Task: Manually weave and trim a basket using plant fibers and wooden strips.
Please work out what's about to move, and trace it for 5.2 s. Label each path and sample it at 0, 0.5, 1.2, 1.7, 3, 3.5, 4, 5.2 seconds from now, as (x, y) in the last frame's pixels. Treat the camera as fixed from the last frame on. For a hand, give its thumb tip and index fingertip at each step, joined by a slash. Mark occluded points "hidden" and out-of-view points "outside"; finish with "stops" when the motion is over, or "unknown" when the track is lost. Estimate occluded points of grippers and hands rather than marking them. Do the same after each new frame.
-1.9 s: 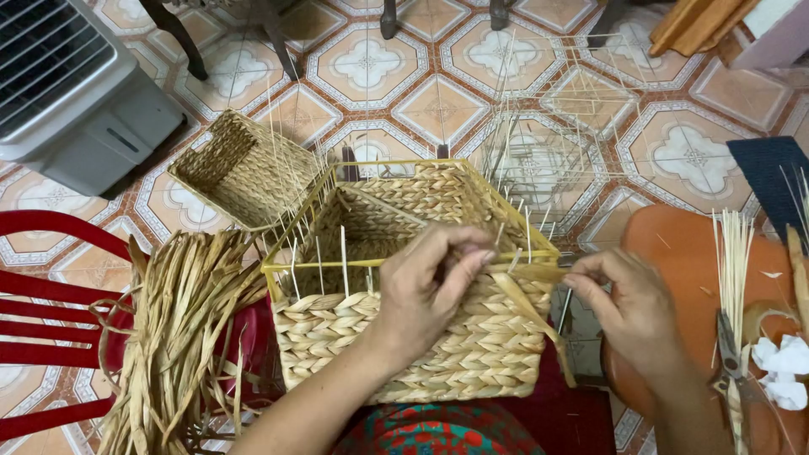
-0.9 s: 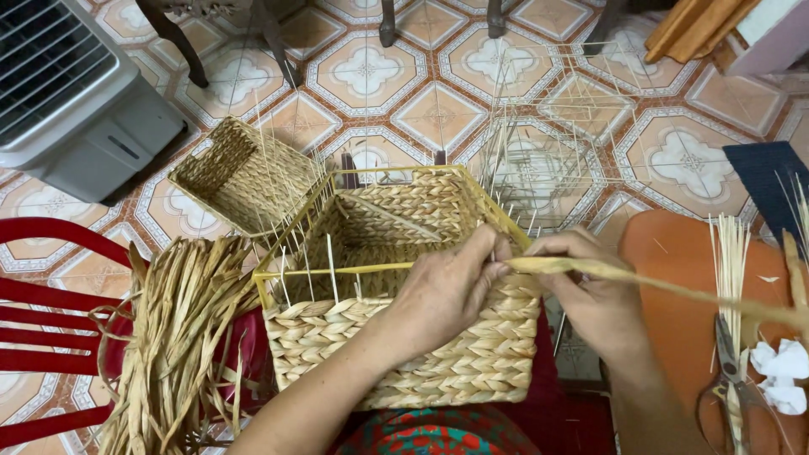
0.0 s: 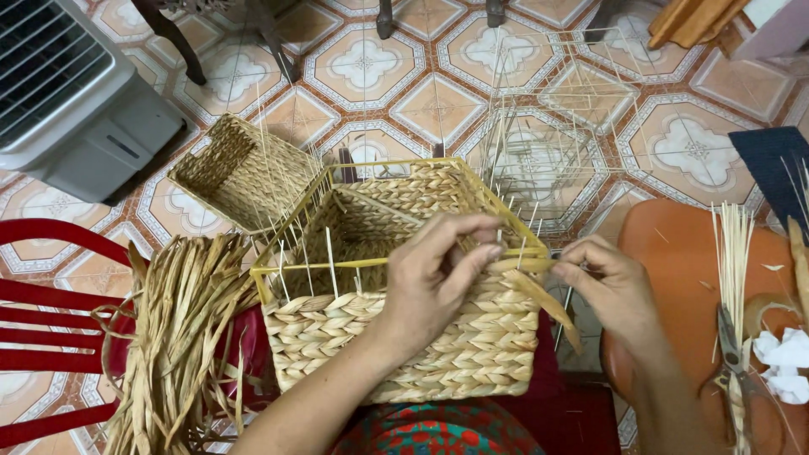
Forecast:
left hand: (493, 248)/(497, 227) (513, 264)/(501, 263) (519, 312)/(522, 293) (520, 325)/(524, 303) (504, 317)/(513, 301) (513, 313)/(526, 295) (517, 328)/(522, 299) (476, 283)/(472, 260)
right hand: (560, 269)/(558, 274) (589, 361)/(581, 321) (709, 329)/(668, 319) (654, 420)/(677, 345) (545, 273)/(540, 257) (548, 265)/(536, 262) (548, 261)/(543, 259) (708, 258)/(708, 257)

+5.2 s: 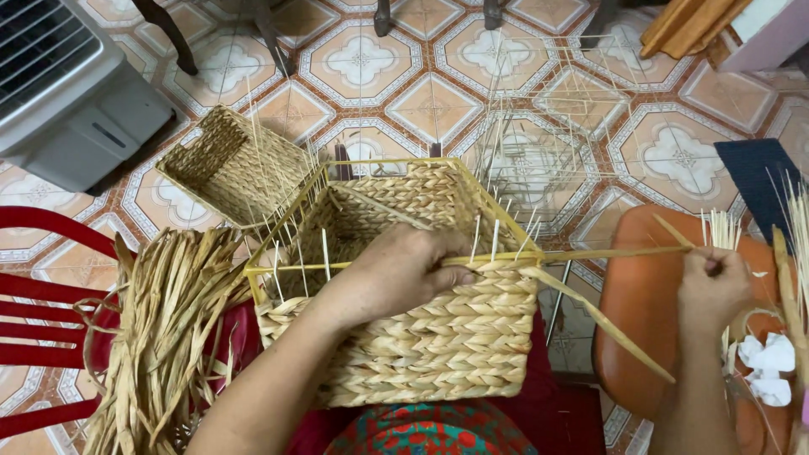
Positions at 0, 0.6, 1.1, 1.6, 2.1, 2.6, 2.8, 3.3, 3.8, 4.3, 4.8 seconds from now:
large unfinished woven basket: (396, 284) (383, 282) (381, 288) (371, 289) (367, 282) (365, 281) (359, 282) (347, 287) (353, 291) (366, 291) (376, 291)
metal scissors: (733, 385) (722, 363) (747, 411) (554, 334) (469, 268) (464, 272) (458, 267) (485, 268) (454, 356) (460, 343) (471, 333)
left hand: (474, 279)/(471, 256) (441, 242)/(455, 219) (448, 236)/(456, 212) (508, 241)/(505, 244) (496, 221)/(497, 219) (487, 208)/(486, 211) (461, 184)/(467, 182) (389, 151)/(408, 142) (437, 251)/(450, 224) (462, 264)/(455, 257) (475, 272)/(439, 269)
right hand: (697, 262)/(698, 262) (722, 405)/(736, 406) (770, 419)/(784, 407) (628, 362)/(637, 287) (580, 293)/(575, 244) (586, 288)/(555, 234) (579, 285)/(552, 240) (598, 284)/(554, 241) (526, 359)/(544, 282) (521, 358)/(501, 302) (514, 357)/(499, 300)

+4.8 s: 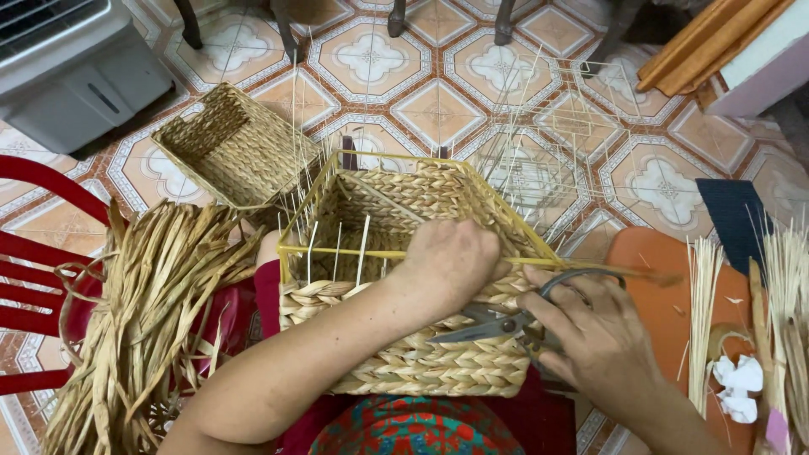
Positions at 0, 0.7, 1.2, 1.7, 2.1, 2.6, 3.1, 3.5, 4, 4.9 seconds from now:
large unfinished woven basket: (412, 278) (409, 276) (413, 273) (413, 275) (412, 278) (406, 281) (354, 271) (436, 235) (435, 236) (415, 221)
metal scissors: (521, 324) (532, 329) (684, 358) (691, 384) (693, 385) (693, 385) (693, 385) (693, 385) hidden hidden
left hand: (508, 271)/(471, 265) (498, 268)/(486, 259) (517, 257)/(525, 249) (544, 246)/(542, 244) (537, 251)/(550, 238) (561, 258)/(568, 235) (372, 113)/(386, 86) (295, 146)/(287, 130) (299, 196)/(305, 179) (294, 181)/(291, 180)
right hand: (534, 356)/(530, 299) (533, 366)/(531, 301) (668, 383)/(691, 377) (698, 386)/(724, 381) (579, 319)/(566, 296) (566, 259)/(565, 235) (552, 265)/(559, 245) (587, 275)/(597, 258) (549, 299)/(572, 277) (311, 189)/(313, 188)

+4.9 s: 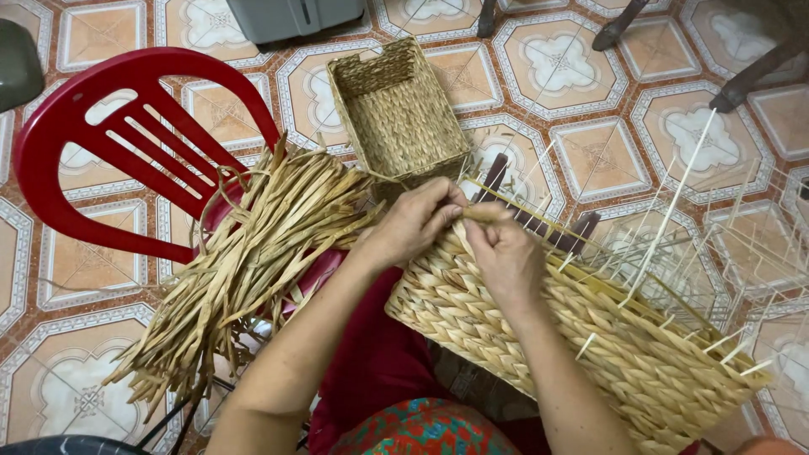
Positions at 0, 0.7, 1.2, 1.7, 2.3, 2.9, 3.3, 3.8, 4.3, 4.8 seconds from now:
large unfinished woven basket: (569, 322) (564, 323) (574, 321) (571, 324) (573, 325) (574, 333) (576, 333) (577, 327) (580, 332) (577, 337)
left hand: (460, 210)/(458, 206) (469, 212)/(474, 210) (494, 227)/(487, 226) (492, 213)/(488, 212) (505, 228)/(510, 227) (499, 239)/(497, 239) (505, 236)/(510, 237) (515, 244)/(518, 236) (512, 233)/(512, 237) (501, 248)/(520, 238)
right hand: (469, 220)/(469, 218) (528, 280)/(541, 261) (532, 267)/(536, 246) (481, 250)/(482, 247) (524, 291)/(537, 291) (532, 280)/(528, 271) (515, 260)/(520, 246) (536, 268)/(554, 251) (528, 254)/(543, 246) (533, 266)/(542, 270)

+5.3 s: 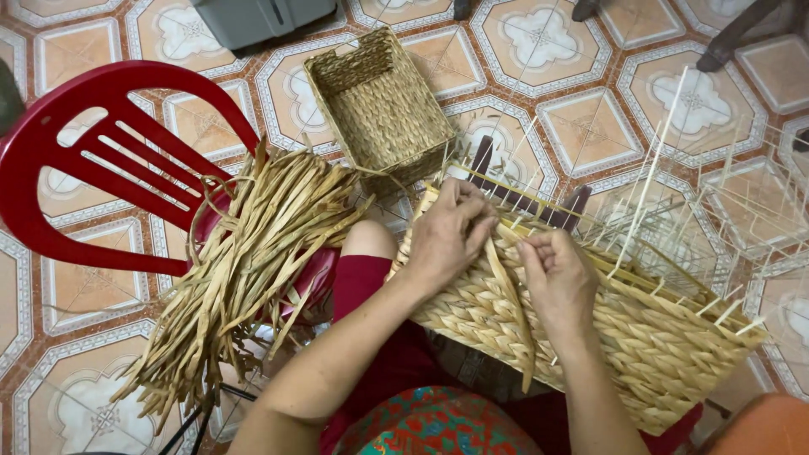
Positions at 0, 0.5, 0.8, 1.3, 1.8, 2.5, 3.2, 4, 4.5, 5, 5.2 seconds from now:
large unfinished woven basket: (569, 310) (554, 299) (538, 288) (543, 288) (545, 292) (550, 298) (576, 317) stops
long dried fiber strand: hidden hidden hidden hidden (235, 203) (265, 230) (494, 271) (577, 277) (583, 308) (592, 313) (591, 311)
left hand: (494, 219)/(485, 218) (428, 210)/(433, 203) (273, 222)/(268, 216) (270, 228)/(270, 233) (239, 230)/(229, 216) (286, 209)/(285, 211) (474, 267)/(484, 252) (451, 244)/(457, 229) (492, 231)/(487, 224) (485, 243)/(481, 234) (483, 246)/(479, 236)
right hand: (522, 247)/(532, 253) (539, 261)/(539, 250) (579, 290)/(576, 283) (576, 298)/(573, 290) (573, 300)/(571, 291) (572, 300)/(570, 289) (557, 309)/(571, 271) unknown

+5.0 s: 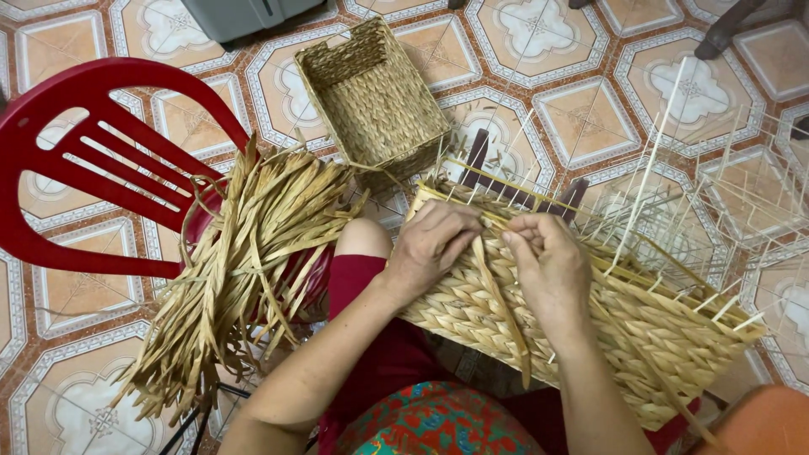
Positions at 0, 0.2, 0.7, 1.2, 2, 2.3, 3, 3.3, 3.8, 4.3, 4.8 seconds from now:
long dried fiber strand: (588, 303) (587, 301) (595, 312) (605, 348) (519, 336) (518, 340) (655, 282) (669, 276) (659, 312) (634, 328) (645, 345)
left hand: (479, 234)/(475, 225) (477, 237)/(472, 228) (485, 226)/(478, 221) (492, 221)/(483, 219) (505, 238)/(513, 229) (507, 226)/(510, 222) (522, 235)/(517, 224) (516, 230)/(511, 223) (527, 235)/(525, 237) (522, 238)/(528, 241) (518, 236)/(520, 229)
right hand: (505, 239)/(512, 233) (499, 234)/(504, 226) (491, 267)/(509, 255) (520, 255)/(521, 243) (539, 274)/(559, 271) (543, 275)/(570, 257) (540, 263)/(551, 251) (535, 245)/(537, 231) (528, 261)/(533, 253) (538, 283)/(552, 278) (567, 283)/(588, 288)

